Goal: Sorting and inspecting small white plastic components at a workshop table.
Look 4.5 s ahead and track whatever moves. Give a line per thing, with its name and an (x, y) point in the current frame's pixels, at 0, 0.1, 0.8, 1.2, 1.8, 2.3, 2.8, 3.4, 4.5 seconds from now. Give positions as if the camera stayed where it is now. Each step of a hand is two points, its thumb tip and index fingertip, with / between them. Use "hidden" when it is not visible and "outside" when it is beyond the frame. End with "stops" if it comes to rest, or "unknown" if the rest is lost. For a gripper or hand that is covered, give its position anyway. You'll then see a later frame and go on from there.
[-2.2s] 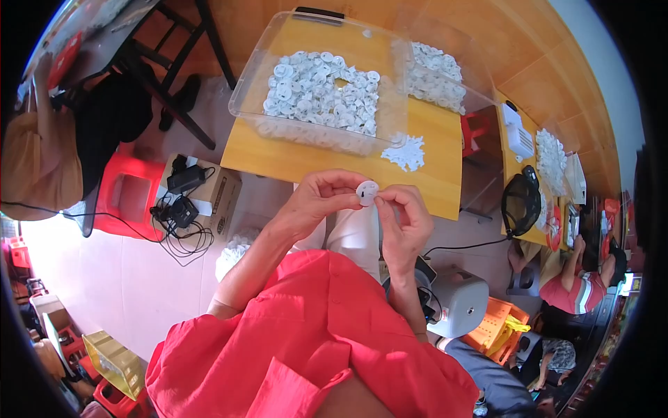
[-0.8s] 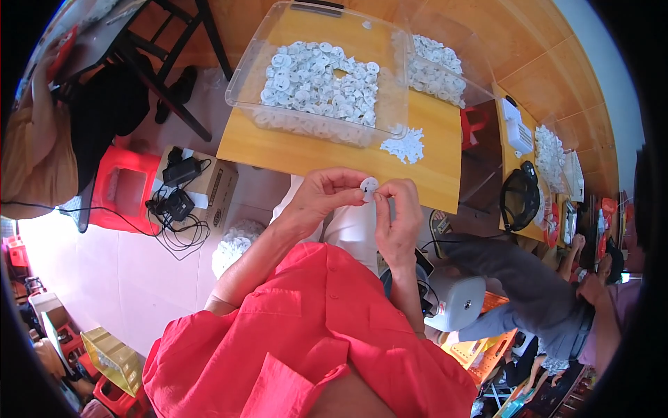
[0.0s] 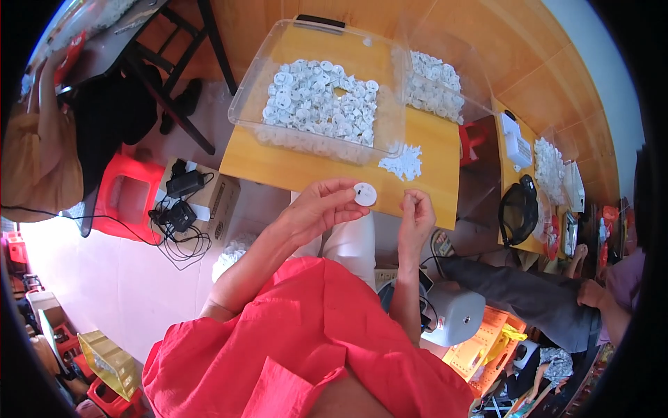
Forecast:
round white plastic disc: hidden hidden hidden hidden hidden (347, 72) (323, 195) (330, 206) (351, 208)
small white plastic pin: hidden hidden hidden hidden hidden hidden (396, 193) (396, 193) (368, 211)
left hand: (350, 191)/(363, 185) (352, 185)/(365, 180) (402, 38)/(400, 38) (309, 66)/(310, 64) (324, 84)/(325, 72) (354, 82)/(348, 71) (327, 209)/(327, 186) (332, 216)/(333, 193) (353, 224)/(354, 195)
right hand: (408, 196)/(406, 194) (414, 196)/(412, 195) (418, 196)/(419, 195) (416, 197)/(417, 197) (416, 196)/(417, 195) (398, 197)/(401, 187) (393, 208)/(401, 197) (393, 216)/(406, 199) (379, 213)/(381, 207)

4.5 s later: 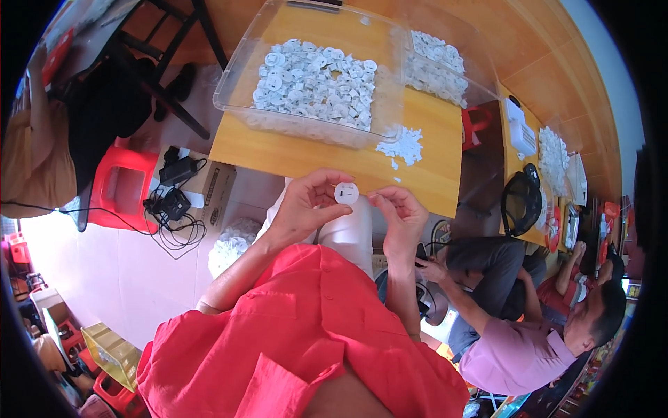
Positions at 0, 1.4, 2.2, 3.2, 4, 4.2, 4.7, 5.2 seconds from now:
round white plastic disc: (347, 193) (358, 200) (352, 201) (362, 187) hidden hidden hidden hidden
left hand: (349, 210)/(351, 179) (357, 216)/(362, 189) (352, 217)/(356, 188) (360, 203)/(369, 173) (361, 42)/(361, 37) (340, 56)/(342, 52) (362, 70)/(367, 63) (356, 65)/(356, 58)
right hand: (377, 198)/(380, 192) (369, 208)/(373, 201) (364, 204)/(367, 201) (398, 187)/(395, 183) (426, 178)/(426, 177) (425, 181)/(425, 180) (424, 178)/(426, 177) (395, 193)/(406, 177)

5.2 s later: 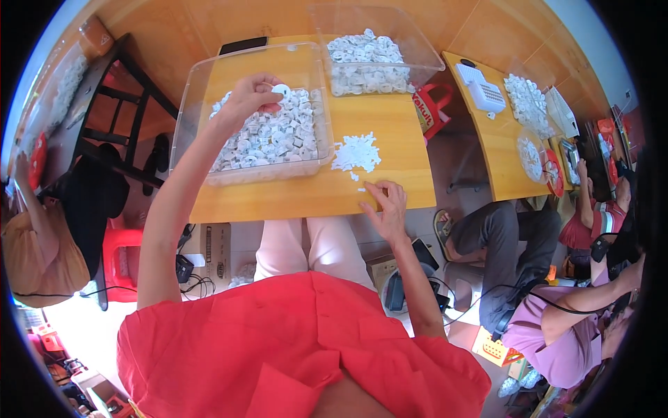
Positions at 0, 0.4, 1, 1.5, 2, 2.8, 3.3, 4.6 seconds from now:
round white plastic disc: (281, 92) (299, 190) (321, 207) (329, 216) (328, 218) (326, 220) stops
small white plastic pin: (361, 189) (358, 195) (351, 205) (343, 217) hidden hidden hidden hidden
left hand: (279, 99)/(279, 93) (292, 191)/(301, 177) (317, 212)/(322, 195) (315, 215)/(328, 203) (317, 220)/(327, 206) (322, 223)/(330, 209) stops
right hand: (365, 202)/(370, 184) (361, 213)/(365, 195) (360, 209)/(362, 204) (352, 218)/(353, 210) (341, 226)/(342, 221) stops

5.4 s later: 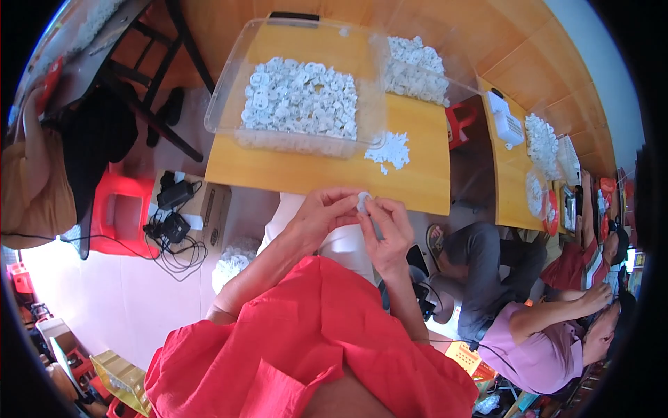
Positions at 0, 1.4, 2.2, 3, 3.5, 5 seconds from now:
round white plastic disc: hidden hidden hidden (295, 193) (303, 204) (340, 212)
small white plastic pin: hidden hidden (381, 174) (379, 181) (380, 193) (358, 207)
left hand: (353, 197)/(363, 195) (309, 70)/(313, 67) (313, 62)/(312, 58) (283, 190)/(296, 181) (290, 200)/(305, 191) (330, 210)/(340, 198)
right hand: (364, 214)/(369, 201) (409, 183)/(408, 179) (407, 182)/(408, 178) (380, 198)/(390, 185) (383, 211)/(386, 200) (366, 209)/(369, 204)

